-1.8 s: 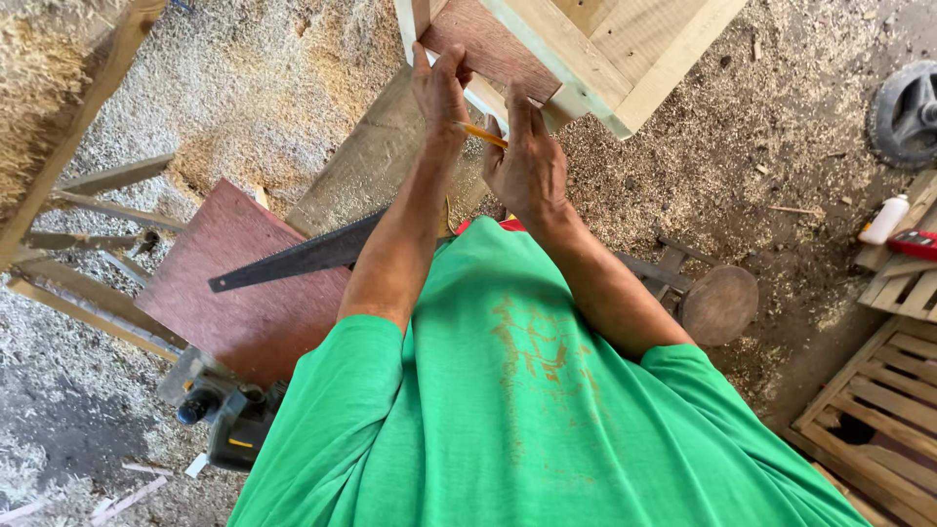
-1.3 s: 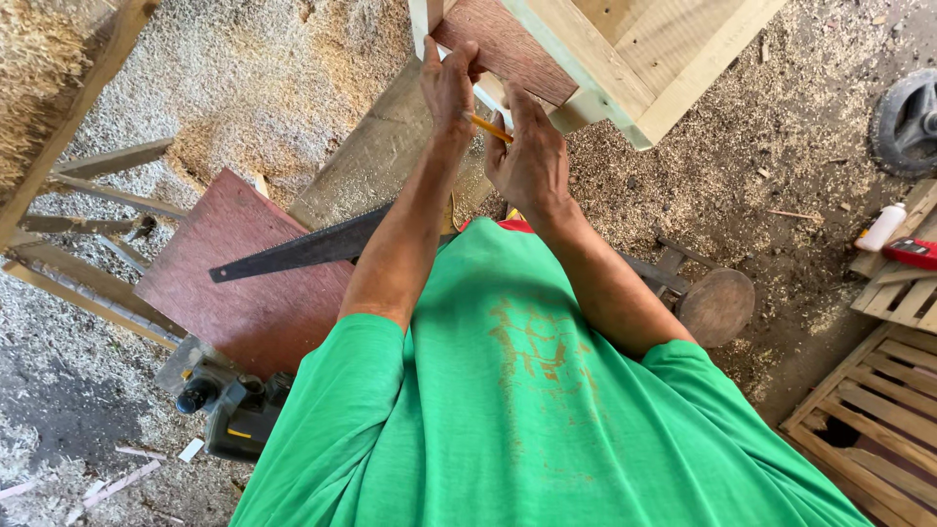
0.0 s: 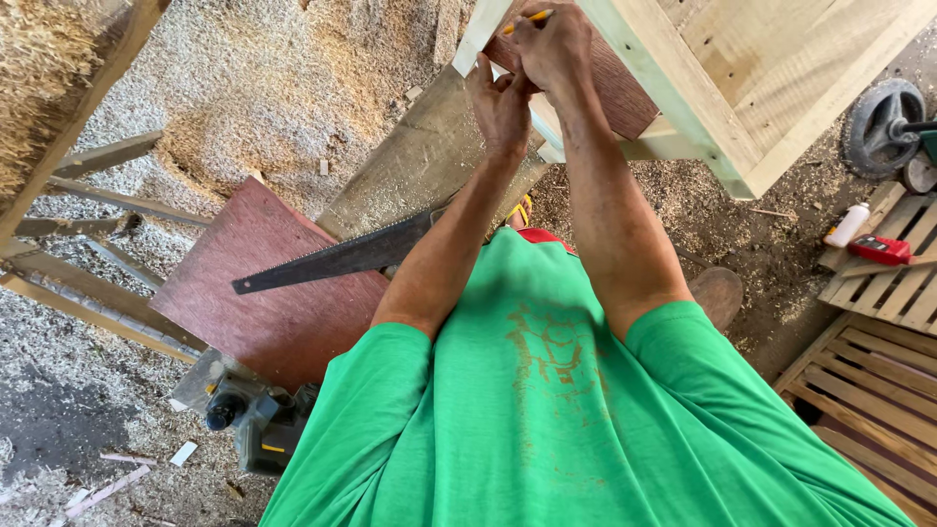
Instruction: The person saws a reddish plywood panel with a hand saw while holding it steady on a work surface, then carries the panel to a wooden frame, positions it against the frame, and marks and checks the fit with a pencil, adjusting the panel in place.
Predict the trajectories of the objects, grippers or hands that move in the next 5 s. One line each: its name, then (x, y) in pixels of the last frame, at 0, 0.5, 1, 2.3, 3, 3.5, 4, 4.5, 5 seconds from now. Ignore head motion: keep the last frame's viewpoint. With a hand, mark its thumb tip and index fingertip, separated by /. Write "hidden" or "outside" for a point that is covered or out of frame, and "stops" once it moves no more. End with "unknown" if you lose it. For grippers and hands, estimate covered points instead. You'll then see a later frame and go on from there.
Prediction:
yellow pencil: (527, 21) (525, 22) (524, 23) (520, 23) (524, 59) (601, 192) (863, 89) outside outside
small reddish plywood panel: (597, 76) (597, 78) (599, 77) (598, 79) (593, 97) (593, 97) hidden hidden hidden
left hand: (527, 52)/(480, 46) (529, 57)/(481, 51) (528, 58)/(480, 49) (525, 59)/(477, 45) (507, 83)/(473, 77) (614, 152)/(592, 143) (728, 88)/(724, 92) outside outside
right hand: (521, 17)/(518, 19) (518, 23)/(519, 18) (516, 23)/(515, 16) (512, 19)/(511, 14) (516, 53)/(515, 45) (594, 193)/(589, 182) (845, 79)/(848, 73) outside outside

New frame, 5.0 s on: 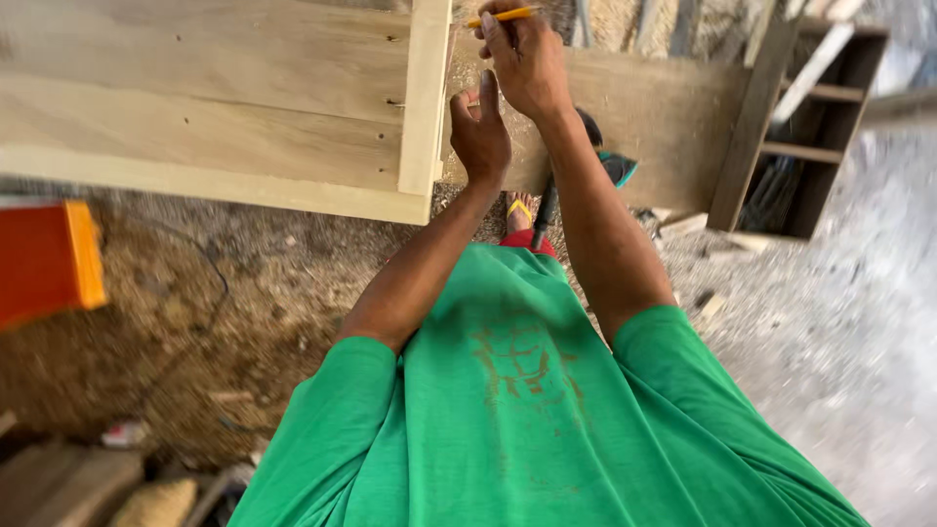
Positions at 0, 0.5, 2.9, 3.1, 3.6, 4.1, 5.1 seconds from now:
yellow pencil: (505, 16) (459, 21) hidden hidden hidden hidden (465, 30)
left hand: (487, 80)/(479, 95) (438, 61)/(440, 52) (445, 30)/(456, 39) (441, 26)/(451, 34) (442, 25)/(443, 31) (435, 25)/(456, 35) (441, 135)/(447, 135)
right hand: (488, 18)/(486, 17) (438, 26)/(434, 13) outside outside outside outside (440, 56)/(426, 60)

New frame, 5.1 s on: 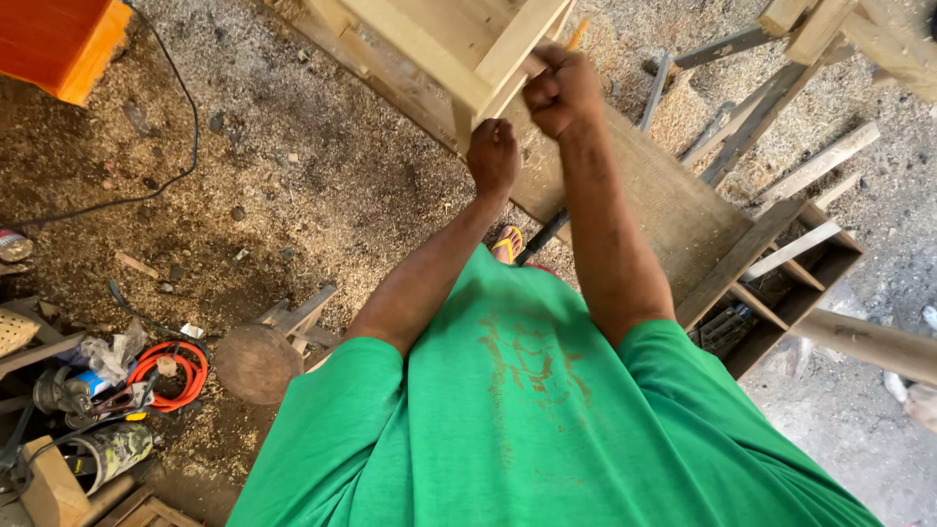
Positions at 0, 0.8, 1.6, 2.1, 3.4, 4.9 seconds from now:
yellow pencil: (575, 38) (745, 238) (658, 227) (553, 126) (515, 167) (382, 71)
small reddish plywood panel: hidden (648, 179) (592, 171) (450, 58) (452, 76) (418, 56)
left hand: (504, 112)/(508, 119) (526, 170)/(549, 177) (477, 158)/(480, 154) (384, 68)/(360, 44) (365, 49)/(356, 9) (358, 50)/(354, 16)
right hand: (545, 46)/(532, 42) (703, 227)/(703, 232) (627, 209)/(627, 216) (536, 101)/(543, 101) (506, 146)/(502, 140) (374, 42)/(379, 44)

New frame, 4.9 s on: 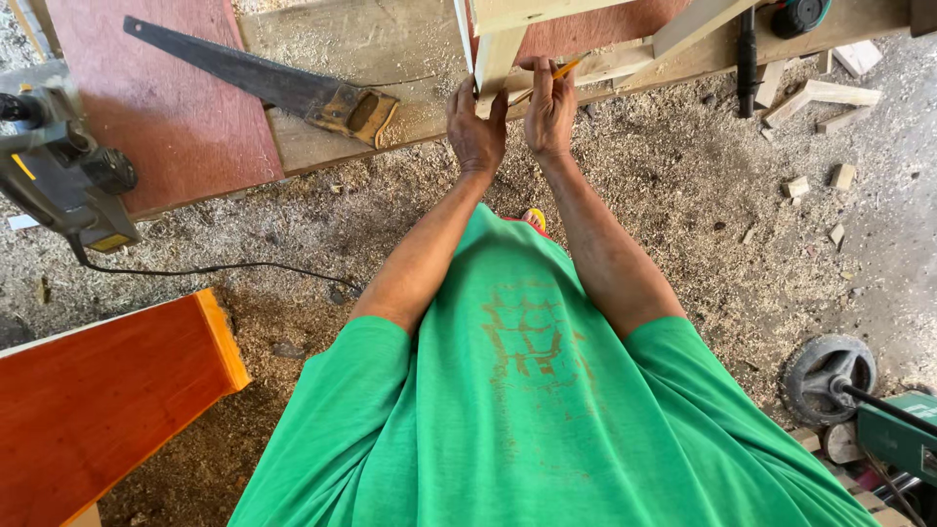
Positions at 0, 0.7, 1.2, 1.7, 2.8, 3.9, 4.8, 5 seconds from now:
yellow pencil: (559, 73) (526, 106) (528, 105) (528, 104) (653, 69) (656, 61) (636, 84) (615, 82)
small reddish plywood panel: (574, 29) (577, 34) (574, 37) (577, 37) (546, 47) (539, 54) (579, 30) (574, 32)
left hand: (503, 89)/(471, 70) (492, 97)/(465, 68) (498, 91)/(465, 68) (495, 93)/(466, 69) (596, 82)/(610, 27) (595, 90)/(611, 35) (581, 76)/(573, 28) (569, 75)/(563, 47)
right hand: (547, 55)/(524, 62) (516, 93)/(511, 78) (514, 90)/(510, 76) (515, 87)/(511, 75) (648, 66)/(651, 55) (652, 62)/(655, 52) (625, 62)/(612, 82) (593, 62)/(581, 73)

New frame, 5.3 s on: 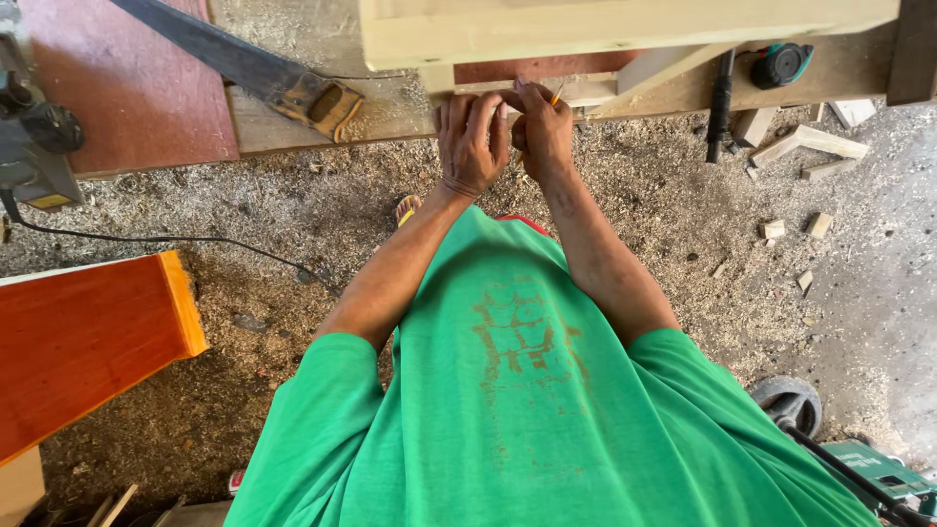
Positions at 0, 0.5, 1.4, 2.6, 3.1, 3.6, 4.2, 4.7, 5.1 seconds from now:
yellow pencil: (555, 100) (511, 144) (532, 107) hidden (555, 304) (532, 266) (501, 213) (504, 163) (466, 134)
small reddish plywood panel: (539, 67) hidden hidden (520, 185) (565, 217) (547, 197) (512, 128) (488, 24) (485, 25)
left hand: (503, 108)/(498, 97) (449, 107)/(450, 117) (485, 39)/(506, 20) (463, 156)/(467, 167) (441, 128)/(448, 132) (459, 92)/(451, 66) outside outside outside
right hand: (527, 80)/(517, 83) (531, 75)/(523, 83) (519, 77)/(524, 71) (552, 259)/(543, 260) (562, 278)/(551, 280) (513, 264)/(507, 261) (520, 181)/(506, 179) (517, 123)/(503, 125) (510, 110)/(519, 111)

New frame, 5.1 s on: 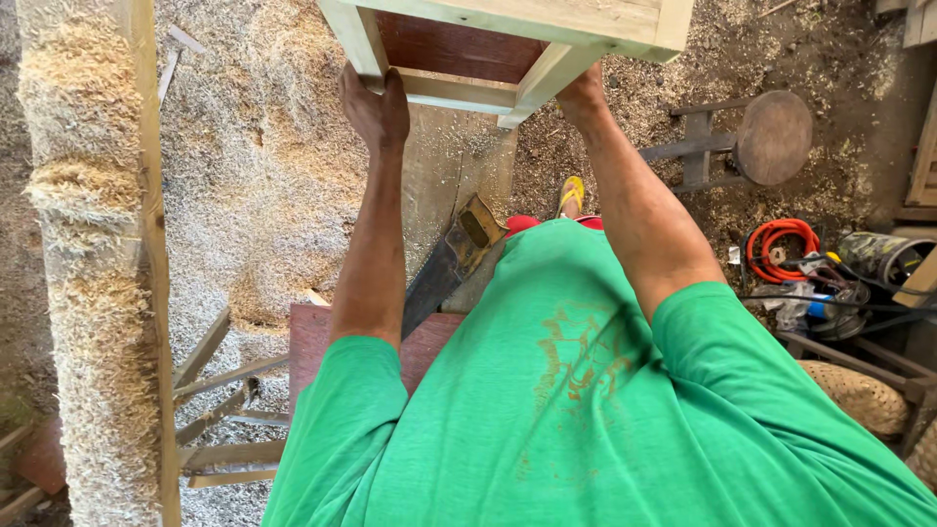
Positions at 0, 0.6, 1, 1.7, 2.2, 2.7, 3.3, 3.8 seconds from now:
yellow pencil: (551, 89) (495, 141) (466, 110) (437, 113) (406, 121) (456, 95) (432, 110) (405, 113)
left hand: (389, 63)/(375, 54) (390, 52)/(356, 35) (395, 54)/(361, 41) (393, 56)/(352, 35) (396, 73)/(358, 37) (415, 51)/(352, 41) (418, 47)/(353, 42) (391, 73)/(355, 34)
right hand: (547, 33)/(537, 31) (485, 129)/(488, 132) (459, 105)/(467, 66) (414, 99)/(423, 96) (397, 122)/(399, 82) (441, 113)/(445, 77) (421, 121)/(427, 78) (397, 124)/(401, 81)

